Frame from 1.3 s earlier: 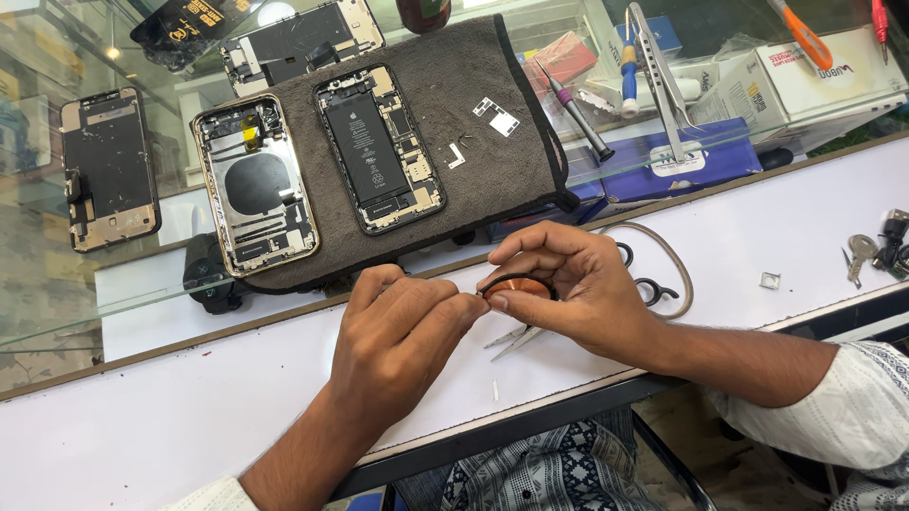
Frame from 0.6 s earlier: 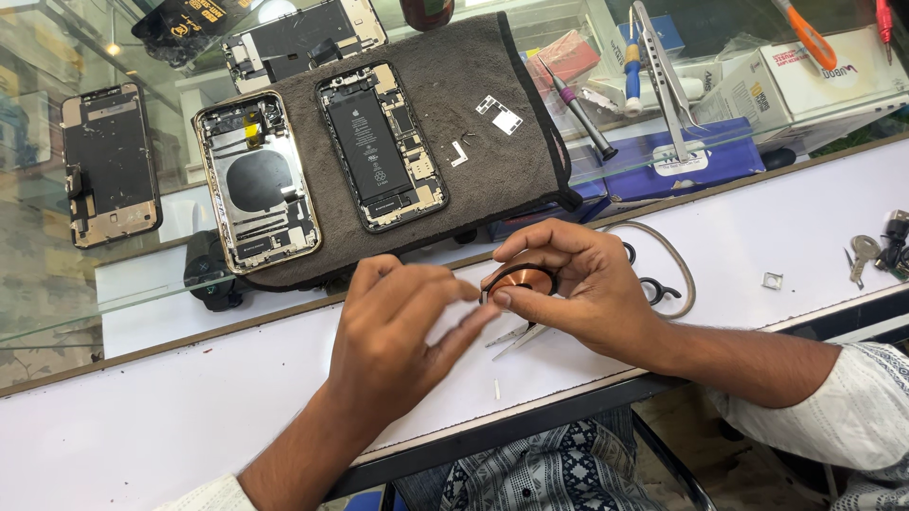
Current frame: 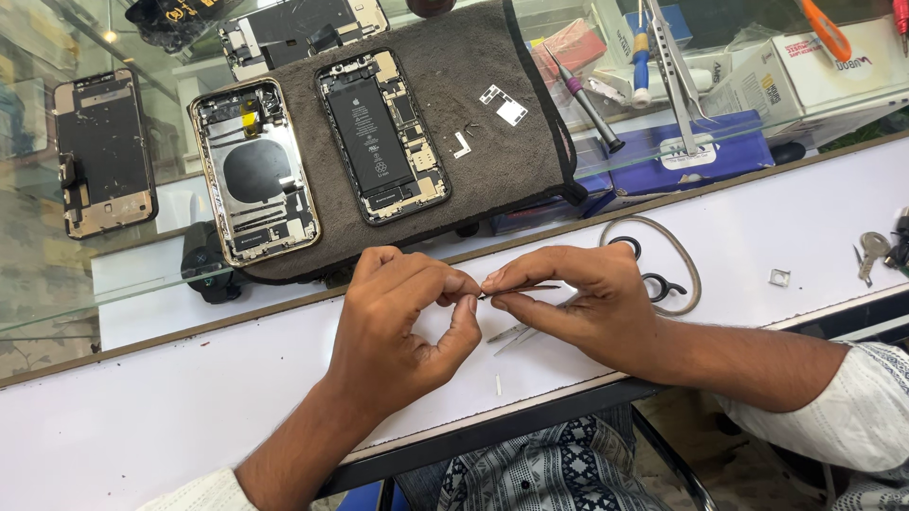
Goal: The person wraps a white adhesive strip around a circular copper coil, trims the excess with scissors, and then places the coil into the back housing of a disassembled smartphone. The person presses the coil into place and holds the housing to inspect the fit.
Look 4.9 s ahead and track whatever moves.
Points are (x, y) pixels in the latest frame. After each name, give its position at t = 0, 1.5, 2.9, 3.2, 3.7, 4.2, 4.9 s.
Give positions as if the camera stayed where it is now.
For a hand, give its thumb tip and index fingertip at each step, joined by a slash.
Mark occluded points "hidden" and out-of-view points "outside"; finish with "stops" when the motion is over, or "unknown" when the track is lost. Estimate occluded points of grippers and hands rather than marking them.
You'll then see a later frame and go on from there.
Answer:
left hand: (471, 306)/(470, 300) (474, 316)/(468, 315) (483, 319)/(483, 307) (483, 319)/(486, 306) (477, 321)/(482, 304) (477, 316)/(486, 302) (492, 317)/(477, 312)
right hand: (508, 304)/(497, 282) (506, 307)/(494, 260) stops

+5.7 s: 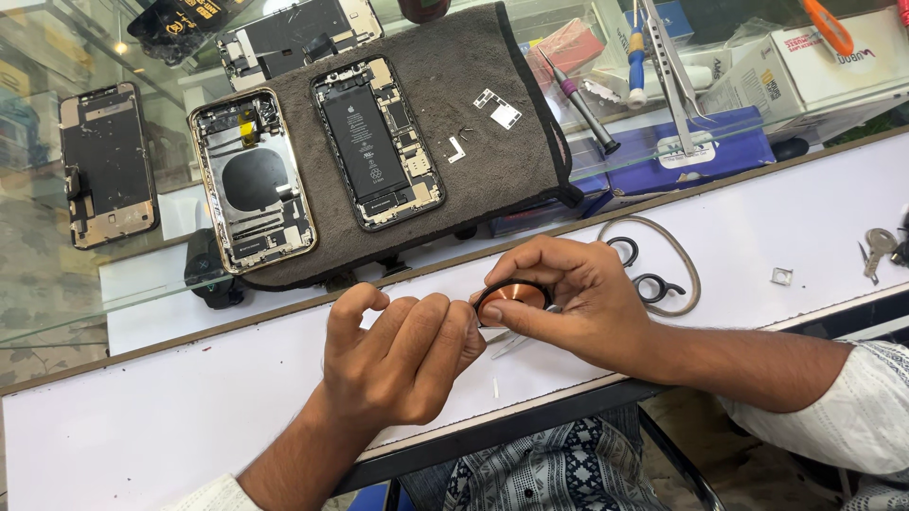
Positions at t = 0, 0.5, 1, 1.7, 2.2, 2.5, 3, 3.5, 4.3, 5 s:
round copper charging coil with black backing: (513, 299) (512, 312) (512, 309) (513, 300) (514, 285) (518, 275) (514, 275) (509, 277) (507, 295) (509, 299)
left hand: (466, 303)/(451, 310) (476, 309)/(452, 312) (477, 309)/(455, 314) (465, 314)/(455, 317) (461, 331)/(460, 326) (463, 346)/(442, 347) (486, 322)/(459, 274) (478, 294)/(450, 244) (464, 310)/(440, 259) (465, 310)/(437, 266)
right hand: (501, 311)/(491, 284) (499, 326)/(486, 291) (497, 324)/(483, 286) (497, 309)/(486, 273) (504, 285)/(499, 255) (508, 270)/(505, 237) (516, 267)/(516, 220) (501, 284)/(497, 241) (492, 310)/(488, 286) (496, 311)/(493, 290)

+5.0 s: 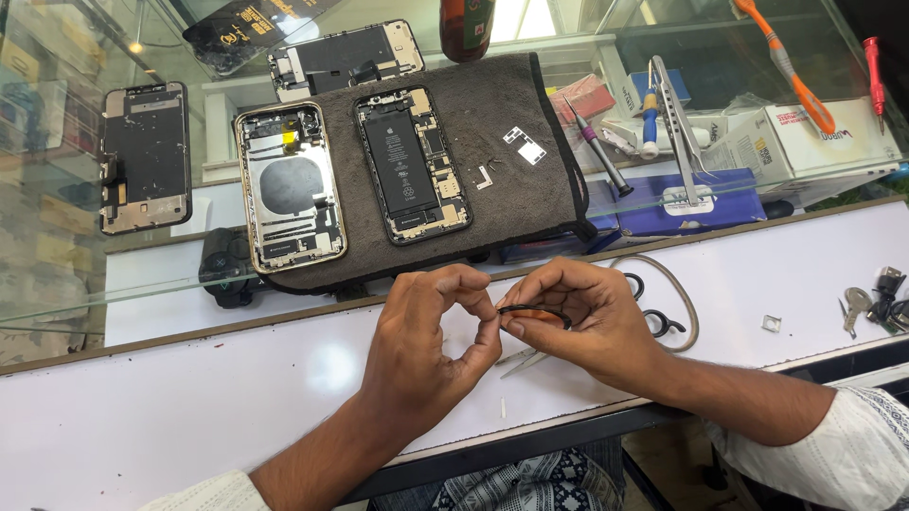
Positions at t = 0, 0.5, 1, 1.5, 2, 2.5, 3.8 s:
round copper charging coil with black backing: (534, 317) (534, 318) (530, 320) (530, 308) (532, 313) (530, 313) (537, 292)
left hand: (492, 324)/(476, 279) (494, 322)/(470, 295) (493, 324)/(469, 315) (493, 318)/(471, 305) (497, 320)/(482, 306) (497, 325)/(475, 318) (488, 335)/(480, 325)
right hand: (518, 329)/(517, 309) (518, 329)/(517, 309) (516, 334)/(512, 313) (517, 316)/(515, 293) (516, 321)/(514, 298) (518, 319)/(515, 298) (529, 292)/(530, 267)

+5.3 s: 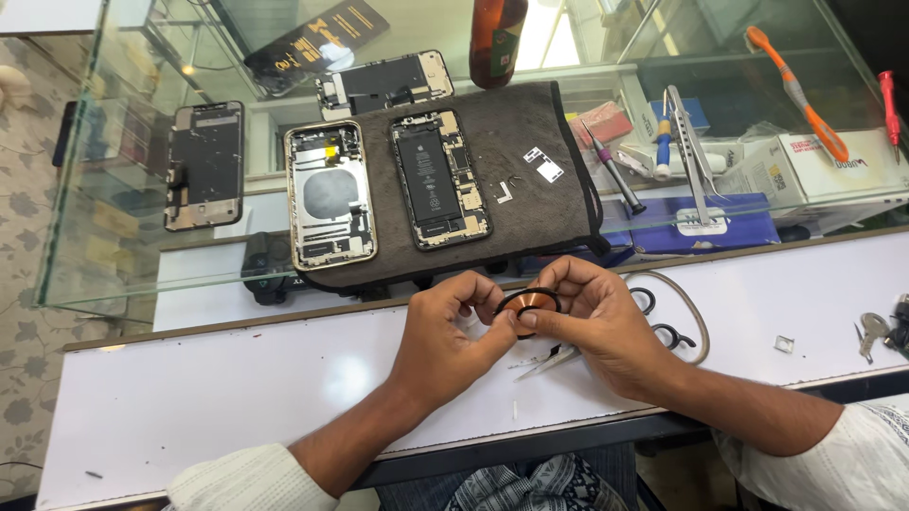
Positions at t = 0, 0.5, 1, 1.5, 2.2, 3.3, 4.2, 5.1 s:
round copper charging coil with black backing: (530, 309) (532, 309) (529, 311) (536, 310) (653, 360) (638, 421) (633, 429) (573, 473)
gold-edged phone back housing: (330, 194) (330, 194) (328, 197) (319, 203) (430, 342) (501, 370) (511, 381) (557, 405)
left hand: (510, 321)/(498, 314) (449, 255)/(421, 220) (293, 193)/(280, 187) (281, 192)/(284, 193) (417, 381)/(382, 327) (485, 411)/(399, 375) (513, 434)/(511, 415) (531, 485)/(537, 454)
right hand: (531, 317)/(539, 294) (535, 313)/(543, 288) (534, 319)/(538, 290) (541, 317)/(547, 289) (642, 368)/(672, 360) (631, 430)/(650, 458) (645, 429)/(662, 416) (539, 465)/(547, 503)

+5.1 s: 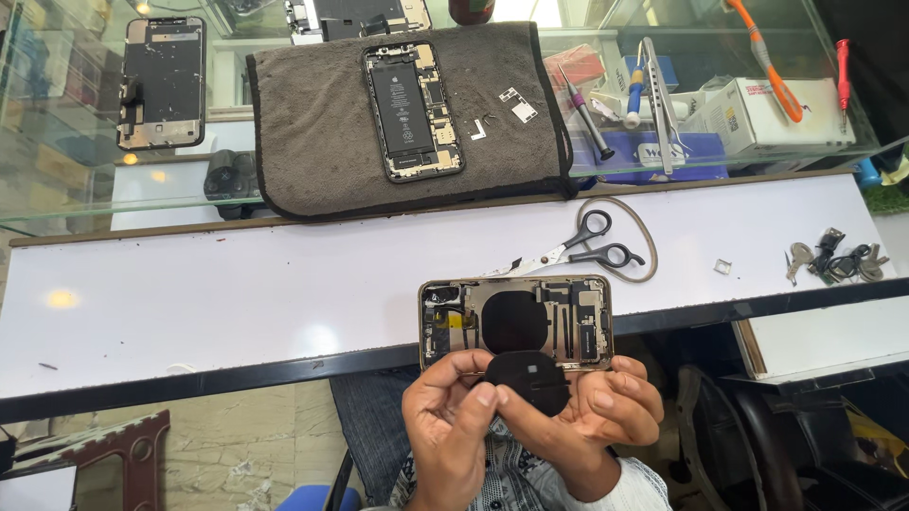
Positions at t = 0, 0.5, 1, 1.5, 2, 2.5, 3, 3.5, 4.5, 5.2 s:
round copper charging coil with black backing: (527, 382) (510, 401) (505, 401) (508, 361) (502, 359) (509, 359) (507, 367) (503, 364) stops
gold-edged phone back housing: (516, 324) (503, 329) (519, 349) (510, 346) stops
left hand: (487, 387)/(494, 366) (477, 387)/(478, 377) (476, 395)/(473, 386) (484, 360)/(477, 356) (476, 357)/(468, 351) (482, 358)/(474, 349) (477, 362)/(475, 352) (474, 360)/(470, 351) (481, 360)/(474, 349) (483, 356)/(473, 345)
right hand: (497, 380)/(501, 408) (536, 432)/(626, 405) (556, 359)/(567, 331) (545, 367)/(558, 336) (544, 371)/(559, 344) (546, 374)/(560, 348) stops

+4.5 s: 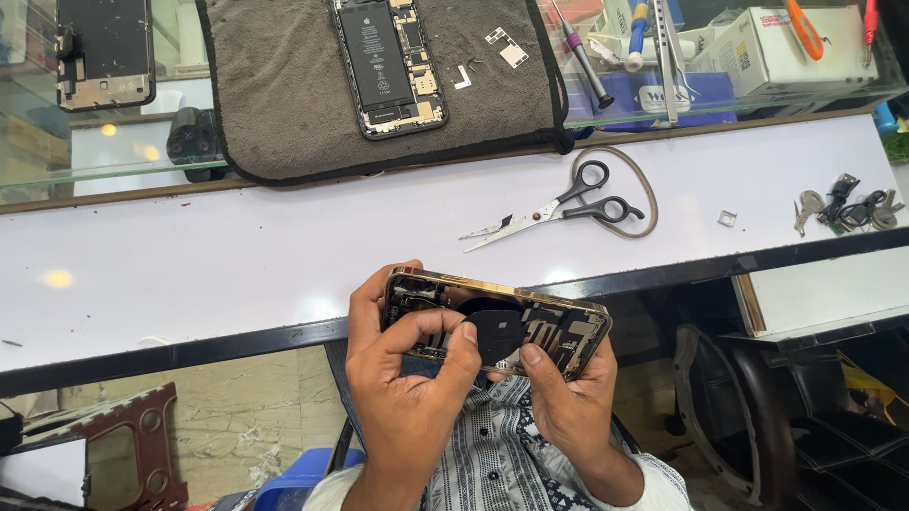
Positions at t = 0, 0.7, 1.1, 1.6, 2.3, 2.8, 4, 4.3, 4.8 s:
round copper charging coil with black backing: (496, 334) (495, 331) (497, 330) (498, 351) (510, 337) (514, 342) (517, 332) (522, 330) (522, 325)
gold-edged phone back housing: (497, 322) (495, 322) (497, 323) (494, 350) (507, 330) (513, 337) (517, 334) (523, 331) (523, 325)
left hand: (467, 334)/(459, 321) (469, 329)/(458, 317) (473, 329)/(462, 317) (471, 349)/(462, 338) (484, 338)/(470, 326) (490, 345)/(477, 329) (489, 353)/(480, 325) (486, 367)/(487, 353) (483, 349)/(447, 286)
right hand: (532, 348)/(545, 321) (535, 348)/(547, 322) (536, 349)/(549, 320) (522, 367)/(536, 338) (540, 345)/(554, 327) (546, 350)/(559, 332) (551, 340)/(569, 316) (558, 338)/(568, 316) (558, 333)/(567, 309)

